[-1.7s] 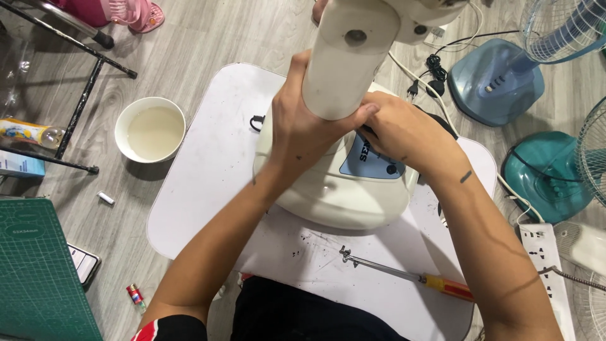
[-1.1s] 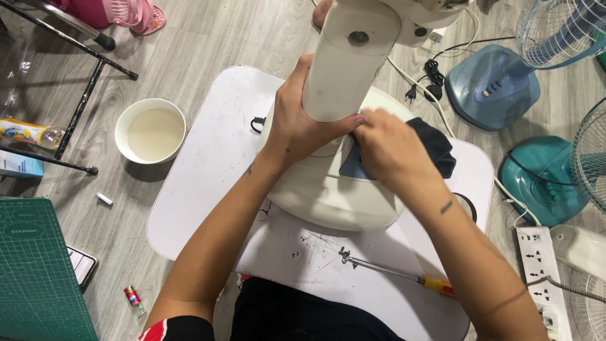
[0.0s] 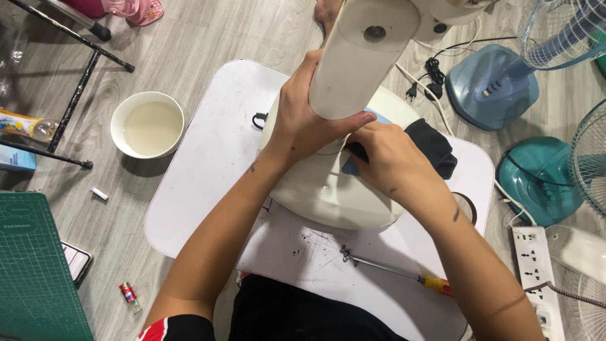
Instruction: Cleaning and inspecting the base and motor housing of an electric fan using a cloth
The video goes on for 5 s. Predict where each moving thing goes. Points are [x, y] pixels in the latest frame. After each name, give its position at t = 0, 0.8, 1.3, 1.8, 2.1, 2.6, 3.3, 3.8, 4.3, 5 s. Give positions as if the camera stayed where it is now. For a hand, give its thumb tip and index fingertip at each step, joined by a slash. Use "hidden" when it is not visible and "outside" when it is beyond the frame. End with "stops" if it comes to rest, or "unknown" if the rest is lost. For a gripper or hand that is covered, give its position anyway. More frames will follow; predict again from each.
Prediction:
white Senko electric fan: [341, 131] [342, 132] [343, 130] [342, 119] [354, 122] [343, 124] stops
dark cloth: [428, 149] [437, 143] [422, 157] [506, 166] [469, 183] [442, 188] [445, 186] [441, 186] [439, 187] [433, 188]
left hand: [372, 118]/[340, 58] [373, 118]/[344, 56] [377, 119]/[341, 56] [362, 127]/[343, 63] [381, 122]/[340, 75] [377, 138]/[355, 79] [376, 134]/[352, 84] [374, 132]/[351, 81] [373, 134]/[350, 80] [370, 133]/[348, 77]
right hand: [354, 159]/[350, 144] [370, 143]/[363, 134] [345, 154]/[342, 153] [575, 107]/[582, 92] [460, 144]/[455, 125] [365, 129]/[368, 129] [365, 143]/[366, 144] [357, 163]/[352, 161] [364, 159]/[352, 141] [358, 185]/[339, 170]

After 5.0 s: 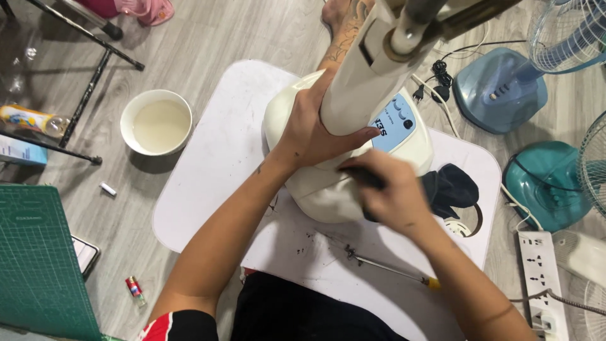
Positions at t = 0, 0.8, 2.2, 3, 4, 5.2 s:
left hand: [378, 133]/[359, 76] [379, 136]/[362, 74] [383, 134]/[362, 72] [385, 135]/[365, 79] [381, 136]/[363, 75] [383, 135]/[355, 46]
right hand: [362, 184]/[344, 168] [338, 170]/[339, 164] [357, 165]/[353, 157] [362, 162]/[355, 150] [361, 163]/[356, 151] [379, 189]/[369, 171]

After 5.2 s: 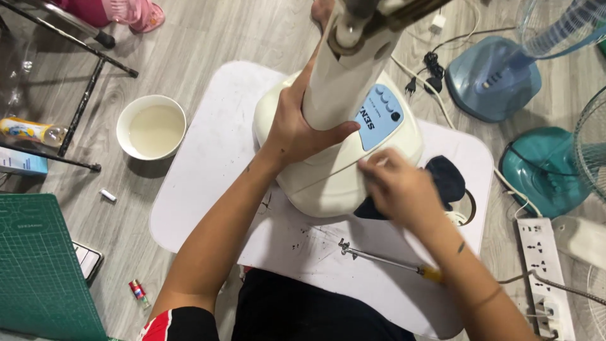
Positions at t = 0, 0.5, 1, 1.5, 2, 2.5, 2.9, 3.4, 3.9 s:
dark cloth: [437, 182] [436, 183] [430, 186] [413, 195] [415, 192] [414, 189] [406, 199] [416, 188] [428, 189]
left hand: [367, 130]/[333, 46] [361, 132]/[340, 60] [364, 133]/[344, 71] [367, 131]/[337, 66] [366, 129]/[339, 63] [365, 131]/[338, 67] [364, 130]/[336, 63] [364, 131]/[340, 72] [355, 133]/[338, 66]
right hand: [371, 184]/[361, 167] [369, 178]/[367, 164] [370, 202]/[357, 178] [327, 233]/[330, 222] [345, 219]/[342, 200] [359, 212]/[339, 185] [323, 233]/[302, 211] [344, 223]/[334, 198] [340, 206]/[331, 192]

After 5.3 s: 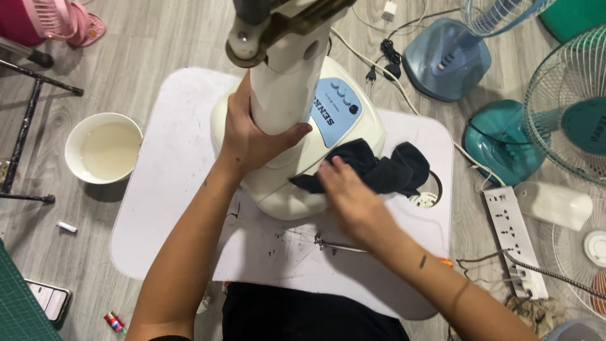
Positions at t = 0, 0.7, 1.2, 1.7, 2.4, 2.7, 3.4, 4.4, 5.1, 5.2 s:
dark cloth: [374, 169] [408, 157] [415, 155] [374, 167] [381, 163] [392, 160] [347, 200] hidden hidden [476, 176]
small metal screw: hidden hidden hidden hidden hidden hidden hidden hidden [311, 251] [335, 245]
left hand: [315, 128]/[280, 67] [315, 126]/[284, 82] [313, 123]/[282, 78] [318, 124]/[284, 73] [315, 128]/[287, 84] [313, 123]/[283, 78] [308, 138]/[286, 69] [253, 296]/[257, 288] [260, 249]/[259, 236] [235, 213]/[233, 188]
right hand: [339, 192]/[319, 169] [358, 123]/[356, 108] [369, 114]/[368, 110] [321, 181]/[317, 170] [377, 107]/[378, 109] [344, 156]/[345, 138] [397, 171]/[392, 173] unknown

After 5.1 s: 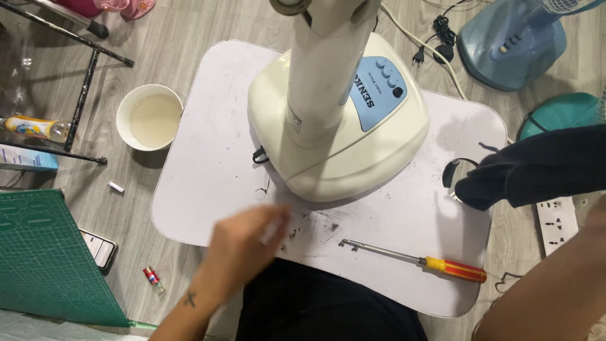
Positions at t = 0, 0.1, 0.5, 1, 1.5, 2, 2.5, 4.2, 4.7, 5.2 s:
white Senko electric fan: [331, 102] [331, 102] [341, 96] [341, 93] [342, 91] [340, 90] [338, 88] [303, 104] hidden hidden
dark cloth: hidden [526, 171] [399, 159] [386, 160] [378, 163] [380, 171] [382, 175] hidden [458, 152] [435, 128]
small metal screw: [333, 227] [369, 217] stops
left hand: [285, 223]/[285, 211] [263, 186]/[263, 161] [352, 107]/[350, 39] [361, 99]/[347, 38] [358, 99]/[344, 44] [357, 103]/[342, 40] [349, 104]/[342, 46] [319, 30]/outside unknown

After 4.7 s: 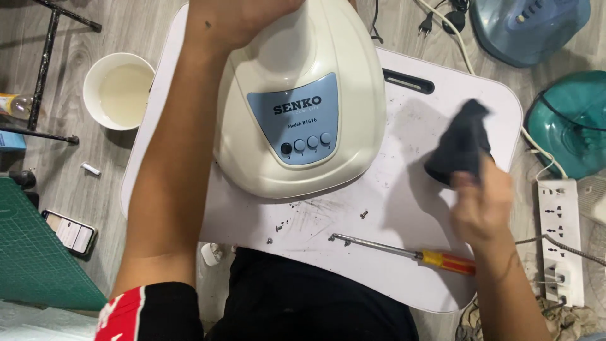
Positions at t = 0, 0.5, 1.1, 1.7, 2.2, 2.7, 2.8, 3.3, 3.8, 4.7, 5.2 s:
dark cloth: [461, 147] [438, 119] [423, 148] [406, 172] [428, 135] [410, 165] [410, 165] [429, 141] [418, 120] [398, 115] [397, 160]
right hand: [467, 172]/[457, 168] [436, 117]/[434, 80] [363, 157]/[380, 117] [336, 181]/[354, 143] [384, 122]/[379, 101] [346, 225]/[345, 177] [339, 219]/[347, 180] [371, 127]/[384, 95] [429, 87]/[429, 61] [403, 115]/[390, 82] [338, 195]/[332, 163]

